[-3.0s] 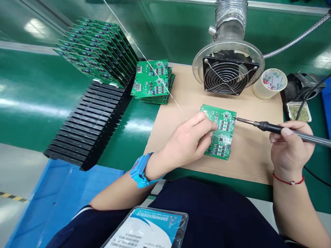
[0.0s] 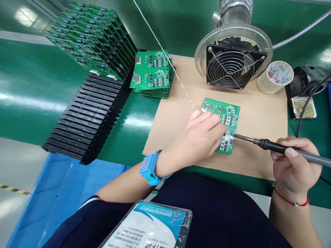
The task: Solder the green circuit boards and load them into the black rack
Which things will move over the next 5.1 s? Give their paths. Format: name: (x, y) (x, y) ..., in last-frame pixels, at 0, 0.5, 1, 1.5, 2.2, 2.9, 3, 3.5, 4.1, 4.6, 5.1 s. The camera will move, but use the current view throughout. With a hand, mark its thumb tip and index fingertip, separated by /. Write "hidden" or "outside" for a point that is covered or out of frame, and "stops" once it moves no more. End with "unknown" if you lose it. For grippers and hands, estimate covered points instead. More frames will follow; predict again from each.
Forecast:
soldering iron: (282, 149) (281, 151) (285, 139) (242, 139) (255, 141) (282, 144) (278, 149) (270, 145) (270, 148) (268, 148) (268, 149)
solder wire: (168, 59) (171, 62) (145, 57) (143, 37) (164, 25) (130, 29) (128, 25) (131, 37) (134, 44) (146, 50) (143, 50)
left hand: (221, 127)/(219, 135) (224, 130)/(221, 137) (208, 102)/(214, 106) (213, 100)/(210, 109) (219, 133)/(227, 135) (186, 107)/(195, 112) (179, 101)/(190, 106) (186, 99)/(195, 104) (191, 104)/(199, 109) (203, 110)/(207, 116) (202, 110)/(205, 116)
right hand: (284, 150)/(283, 145) (284, 153)/(283, 149) (293, 147)/(295, 132) (222, 153)/(238, 129) (232, 141)/(240, 122) (269, 142)/(272, 131) (267, 145)/(265, 135) (257, 143)/(256, 134) (259, 145)/(260, 134) (258, 146)/(258, 136) (260, 148)/(261, 137)

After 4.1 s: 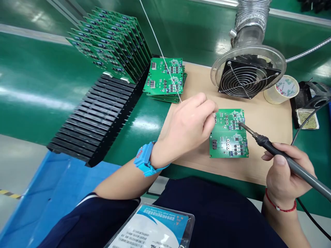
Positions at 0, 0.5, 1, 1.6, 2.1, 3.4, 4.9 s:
soldering iron: (282, 157) (280, 157) (280, 158) (280, 161) (284, 161) (282, 186) (283, 194)
solder wire: (163, 57) (171, 62) (170, 62) (178, 63) (164, 62) (185, 76) (193, 77)
left hand: (208, 112)/(213, 117) (218, 118)/(219, 123) (217, 118)/(218, 123) (223, 124)/(222, 128) (212, 118)/(220, 120) (225, 136)/(225, 142) (231, 143)/(228, 148)
right hand: (270, 154)/(272, 143) (269, 154)/(270, 145) (272, 157)/(274, 146) (271, 158)/(273, 149) (276, 160)/(276, 149) (275, 181)/(278, 175) (268, 187)/(274, 181)

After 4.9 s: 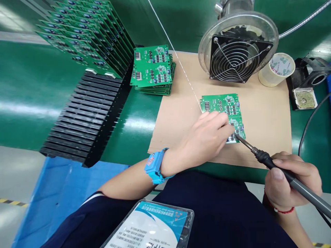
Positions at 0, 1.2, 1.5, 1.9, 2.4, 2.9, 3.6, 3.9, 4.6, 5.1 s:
soldering iron: (282, 173) (283, 178) (292, 174) (304, 144) (304, 116) (272, 130) (294, 105) (298, 95) (286, 99) (285, 99)
solder wire: (177, 59) (180, 53) (151, 62) (129, 43) (96, 43) (118, 19) (140, 24) (146, 20) (160, 43) (161, 45)
green circuit board: (222, 118) (222, 118) (222, 118) (220, 119) (174, 125) (166, 127) stops
left hand: (226, 128)/(224, 135) (231, 132)/(228, 139) (210, 112)/(217, 117) (209, 103)/(207, 100) (173, 98)/(166, 101) (193, 115)/(195, 114) (207, 116)/(211, 122) (202, 96)/(209, 99) (207, 96)/(215, 99) (210, 99)/(217, 102)
right hand: (267, 168)/(272, 161) (266, 172)/(269, 171) (273, 168)/(279, 162) (282, 134)/(285, 130) (288, 112)/(286, 104) (253, 127)/(251, 108) (275, 100)/(271, 96) (285, 92)/(286, 90) (277, 96)/(276, 95) (279, 97)/(278, 95)

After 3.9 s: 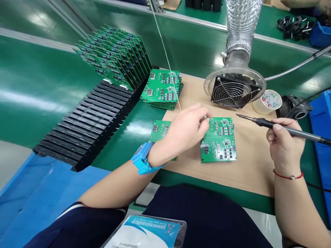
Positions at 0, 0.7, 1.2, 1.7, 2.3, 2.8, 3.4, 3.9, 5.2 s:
soldering iron: (282, 128) (272, 130) (272, 130) (276, 130) (278, 150) (275, 150) (276, 150) hidden (260, 159)
solder wire: (168, 62) (175, 76) (175, 77) (170, 78) (182, 83) (185, 86) (189, 88) (168, 76) (189, 79)
left hand: (202, 118)/(208, 121) (207, 118)/(213, 121) (209, 120)/(214, 123) (206, 122)/(212, 124) (209, 134)/(212, 139) (215, 137)/(217, 142) (221, 139)/(220, 143) (201, 122)/(205, 126) (217, 120)/(219, 125)
right hand: (272, 124)/(273, 122) (265, 126)/(264, 125) (267, 128)/(266, 126) (273, 128)/(272, 125) (274, 147)/(274, 145) (273, 147)/(274, 145) (277, 149)/(278, 146) unknown

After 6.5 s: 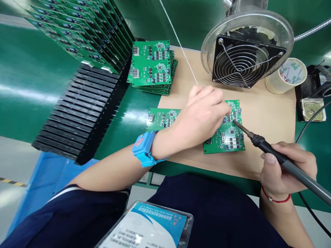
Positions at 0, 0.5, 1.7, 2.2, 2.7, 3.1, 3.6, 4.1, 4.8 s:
soldering iron: (278, 157) (278, 156) (268, 156) (278, 153) (282, 178) (278, 176) (276, 178) (277, 183) (281, 187)
solder wire: (181, 47) (189, 49) (148, 38) (126, 38) (138, 54) (149, 63) (151, 65) (159, 66) (162, 68)
green circuit board: (223, 126) (223, 126) (223, 120) (223, 117) stops
left hand: (221, 110)/(223, 117) (228, 113)/(224, 119) (226, 145)/(234, 154) (209, 134)/(208, 140) (195, 123)/(205, 126) (201, 124)/(209, 128) (202, 125)/(207, 129) (207, 127)/(211, 131) (209, 130)/(212, 135)
right hand: (261, 153)/(268, 145) (259, 152)/(268, 144) (245, 152)/(253, 136) (261, 148)/(272, 137) (263, 171)/(269, 162) (260, 168)/(264, 160) (258, 170)/(265, 160) (258, 173)/(263, 164) (260, 176)/(267, 168)

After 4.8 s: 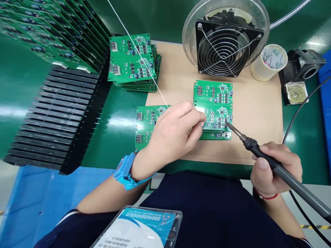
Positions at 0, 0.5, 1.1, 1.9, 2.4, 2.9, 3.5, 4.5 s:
soldering iron: (272, 163) (270, 167) (281, 155) (282, 144) (283, 142) (283, 147) (289, 105) (289, 107)
solder wire: (141, 56) (147, 55) (119, 40) (33, 44) (136, 11) (146, 10) (163, 20) (166, 41)
green circuit board: (213, 106) (213, 106) (213, 106) (150, 125) stops
green circuit board: hidden hidden hidden (212, 108) (212, 108) (212, 117) (213, 123) (211, 124)
left hand: (199, 120)/(204, 125) (208, 122)/(209, 127) (195, 90)/(197, 86) (150, 99)/(139, 103) (198, 85)/(200, 87) (214, 91)/(204, 101) (204, 99)/(210, 104) (225, 110)/(229, 111)
right hand: (253, 158)/(257, 147) (251, 158)/(253, 151) (259, 148)/(267, 137) (265, 138)/(270, 133) (265, 136)/(270, 130) (263, 139)/(267, 131) (280, 103)/(278, 101) (282, 107)/(283, 102)

